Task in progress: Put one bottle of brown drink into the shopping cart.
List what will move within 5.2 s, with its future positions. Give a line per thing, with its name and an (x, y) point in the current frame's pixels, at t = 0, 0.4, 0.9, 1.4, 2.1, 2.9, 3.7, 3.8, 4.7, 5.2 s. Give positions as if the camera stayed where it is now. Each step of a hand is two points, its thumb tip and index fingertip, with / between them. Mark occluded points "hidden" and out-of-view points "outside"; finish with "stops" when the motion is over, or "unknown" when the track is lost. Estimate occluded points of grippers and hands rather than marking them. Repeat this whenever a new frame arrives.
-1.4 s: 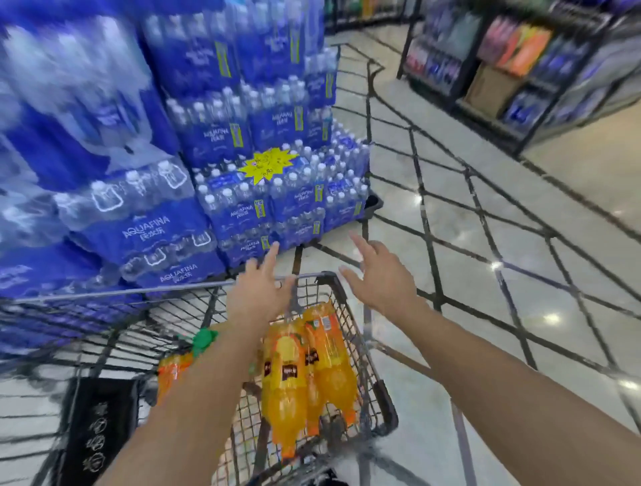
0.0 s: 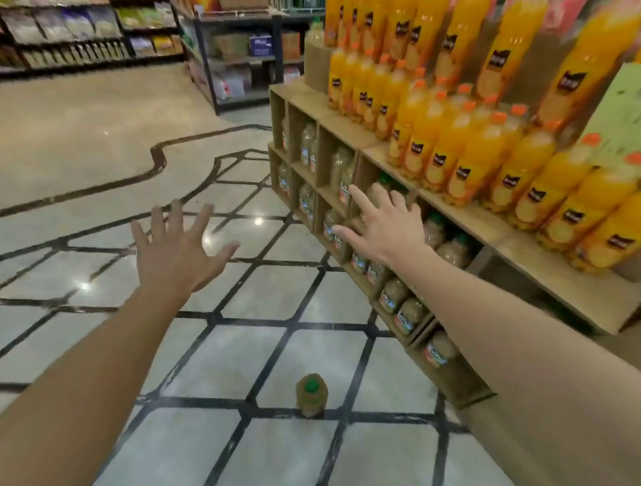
brown drink bottle with green cap: (311, 396) (311, 396) (311, 396) (304, 403) (312, 405) (211, 328) outside hidden hidden outside
left hand: (236, 239)/(205, 204) (291, 334)/(275, 306) (298, 387)/(288, 356) (305, 416)/(293, 379) (322, 421)/(311, 392) (239, 347)/(207, 299) outside unknown
right hand: (334, 222)/(354, 184) (326, 325)/(341, 297) (304, 385)/(311, 359) (302, 389)/(314, 380) (308, 396)/(323, 388) (199, 312)/(206, 271) unknown

